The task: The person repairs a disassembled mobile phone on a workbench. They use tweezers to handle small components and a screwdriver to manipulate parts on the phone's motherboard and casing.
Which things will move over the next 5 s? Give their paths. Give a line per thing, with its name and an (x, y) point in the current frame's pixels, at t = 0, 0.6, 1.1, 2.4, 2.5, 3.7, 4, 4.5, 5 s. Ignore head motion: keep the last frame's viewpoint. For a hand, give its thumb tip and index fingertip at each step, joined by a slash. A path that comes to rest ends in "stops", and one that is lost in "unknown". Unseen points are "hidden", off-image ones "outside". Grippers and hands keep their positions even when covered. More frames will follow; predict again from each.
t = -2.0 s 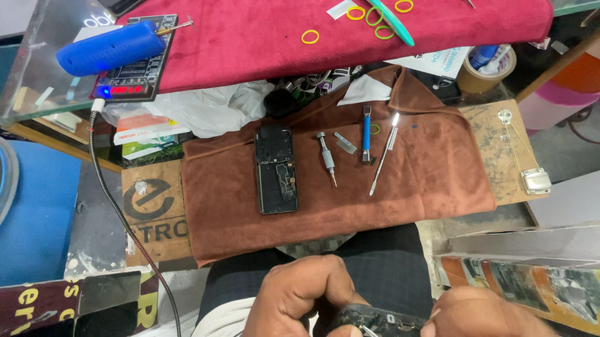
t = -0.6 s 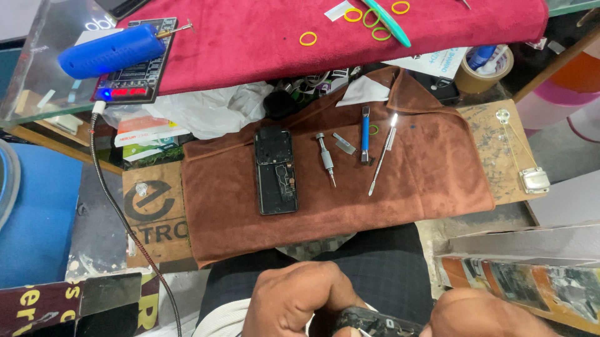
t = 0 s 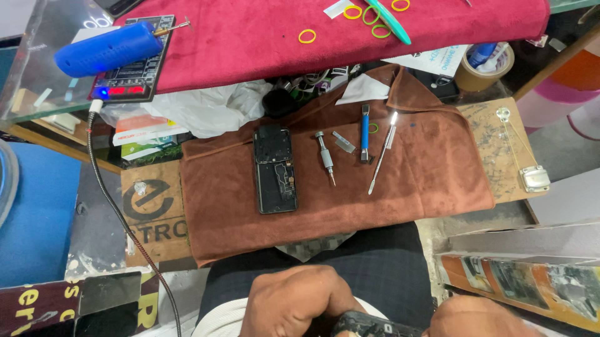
opened smartphone with exposed blue motherboard: (377, 329) (368, 303) (366, 309) (366, 312) (366, 312) (357, 305) (356, 305) (358, 301) (373, 292)
red tweezers: (386, 325) (411, 314) (401, 323) (383, 329) (383, 329) (378, 321) (378, 321) (386, 321) (481, 277)
left hand: (344, 328)/(330, 325) (359, 302)/(341, 283) (369, 308)/(342, 291) (372, 313)/(341, 302) (372, 311)/(341, 306) (341, 309)/(332, 301) (341, 307)/(334, 298) (343, 298)/(338, 287) (327, 281)/(353, 258)
right hand: (426, 313)/(432, 301) outside/(464, 334) outside/(429, 329) outside/(429, 325) outside/(429, 323) outside/(412, 330) outside/(411, 329) outside/(428, 333) (422, 233)/(400, 227)

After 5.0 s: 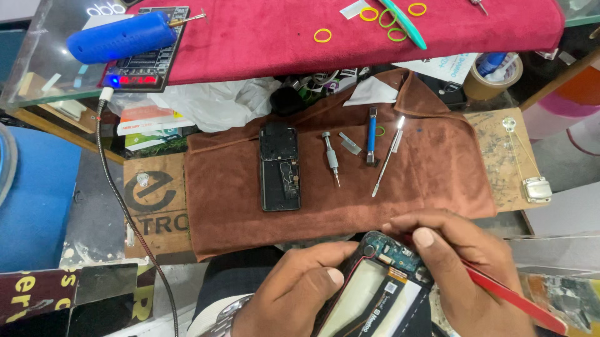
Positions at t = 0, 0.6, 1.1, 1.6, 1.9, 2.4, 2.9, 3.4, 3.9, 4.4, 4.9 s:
opened smartphone with exposed blue motherboard: (375, 292) (378, 293) (379, 301) (375, 295) (374, 296) (374, 295) (366, 282) (348, 210) (275, 222) (279, 211) (304, 212)
red tweezers: (483, 281) (479, 286) (466, 294) (470, 282) (469, 285) (469, 288) (470, 266) (428, 212) (417, 226) (407, 224) (423, 227)
left hand: (331, 279)/(357, 258) (351, 269)/(369, 263) (352, 283)/(341, 285) (339, 267)/(360, 262) (342, 280)/(359, 268) (331, 295)/(365, 261) (336, 273)/(345, 265) unknown
right hand: (426, 235)/(403, 229) (404, 256)/(394, 239) (404, 270)/(394, 251) (399, 255)/(391, 237) (398, 259)/(389, 241) (394, 258)/(386, 242) (384, 250)/(376, 236) (377, 203)/(364, 191) (366, 224)/(357, 212) (358, 221)/(362, 214) (422, 233)/(430, 224)

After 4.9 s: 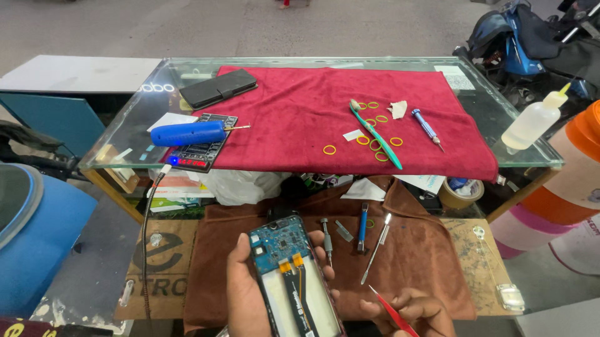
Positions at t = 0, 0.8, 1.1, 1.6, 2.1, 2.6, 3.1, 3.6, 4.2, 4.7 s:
opened smartphone with exposed blue motherboard: (293, 281) (282, 285) (283, 296) (292, 302) (262, 278) (274, 286) (288, 317) (295, 321) (283, 332) outside
red tweezers: (396, 315) (335, 314) (345, 324) outside outside outside outside outside (367, 271) (382, 235)
left hand: (240, 236)/(315, 236) (232, 247)/(309, 254) (229, 245)/(310, 254) (231, 238)/(321, 256) (191, 218)/(280, 217) (207, 230)/(301, 237) (237, 252)/(316, 270) (254, 257)/(328, 280) (248, 281)/(306, 289) (305, 325)/(354, 334)
right hand: (395, 321)/(402, 314) (355, 309)/(363, 298) (363, 334)/(371, 321) outside/(372, 336) outside (351, 331)/(338, 310) outside outside (369, 290)/(377, 293) (374, 248)/(386, 242)

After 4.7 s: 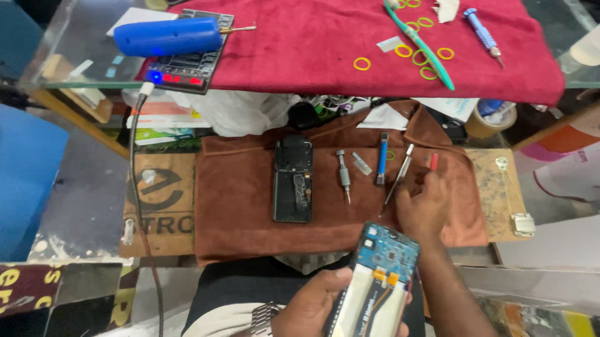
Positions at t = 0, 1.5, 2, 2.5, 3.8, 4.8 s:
opened smartphone with exposed blue motherboard: (375, 286) (365, 287) (365, 285) (355, 277) (239, 185) (239, 185)
red tweezers: (432, 170) (433, 185) stops
small square camera module: hidden hidden (306, 175) (302, 175) (313, 201) (297, 189)
left hand: (345, 267)/(395, 273) (334, 275)/(386, 268) (338, 275)/(384, 271) (327, 263)/(379, 257) (307, 199)/(308, 201) (289, 188)/(288, 192)
right hand: (402, 182)/(416, 176) (307, 198)/(306, 189) (308, 181)/(303, 169) (305, 180)/(301, 172) (318, 205)/(316, 195) (307, 187)/(306, 176)

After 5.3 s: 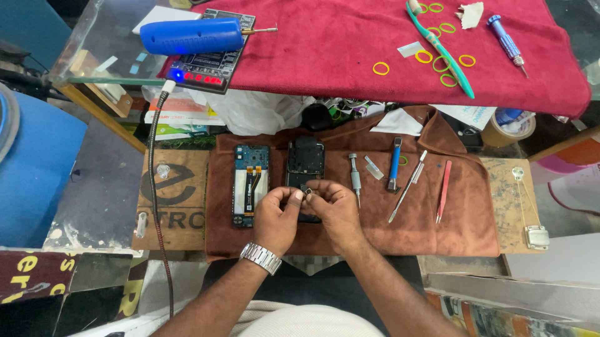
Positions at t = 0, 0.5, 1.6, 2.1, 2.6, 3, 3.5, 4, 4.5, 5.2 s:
opened smartphone with exposed blue motherboard: (250, 185) (250, 185) (254, 183) (259, 183) (327, 288) (346, 294) (351, 292) (355, 291) (364, 288) (379, 291)
small square camera module: (307, 191) (306, 191) (333, 215) (372, 235) (401, 249) (364, 249) (362, 243) (362, 244) (357, 258) (363, 282)
left hand: (300, 192)/(301, 195) (299, 192)/(299, 195) (271, 192)/(242, 164) (268, 177)/(243, 145) (334, 258)/(350, 249) (353, 273)/(369, 258) (357, 272)/(374, 251) (358, 271)/(372, 250) (353, 262)/(362, 260) (359, 281)/(362, 279)
right hand: (309, 194)/(306, 184) (304, 195)/(305, 183) (335, 219)/(334, 209) (374, 241)/(373, 227) (405, 254)/(400, 234) (377, 263)/(368, 243) (370, 263)/(370, 241) (366, 258)/(373, 242) (380, 279)/(388, 238) (371, 290)/(388, 260)

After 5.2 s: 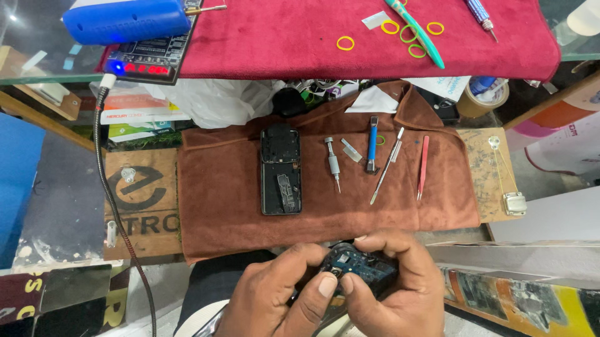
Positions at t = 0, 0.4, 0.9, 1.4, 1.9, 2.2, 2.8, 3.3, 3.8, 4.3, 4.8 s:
opened smartphone with exposed blue motherboard: (349, 281) (348, 281) (357, 288) (358, 284) (197, 211) (200, 226) (280, 268) (290, 275) (300, 279) (305, 282) (309, 283)
small square camera module: (336, 271) (335, 271) (268, 239) (202, 208) (137, 176) (176, 196) (255, 236) (266, 244) (276, 247) (285, 253) (291, 251)
small black camera module with connector tab: hidden hidden hidden hidden hidden hidden hidden (343, 181) (346, 205) (353, 212) (354, 214)
left hand: (328, 273)/(334, 269) (327, 274)/(333, 268) (335, 293)/(336, 272) (338, 293)/(335, 265) (147, 180)/(164, 158) (158, 187)/(175, 171) (265, 240)/(285, 227) (276, 249)/(294, 232) (287, 255)/(306, 236) (277, 263)/(310, 237) (267, 266)/(309, 231)
right hand: (345, 277)/(362, 245) (352, 281)/(364, 245) (354, 292)/(372, 258) (348, 284)/(364, 252) (324, 190)/(323, 184) (304, 180)/(302, 169) (297, 168)/(299, 163) (349, 186)/(348, 172) (352, 210)/(353, 189) (362, 218)/(364, 201) (361, 219)/(363, 203)

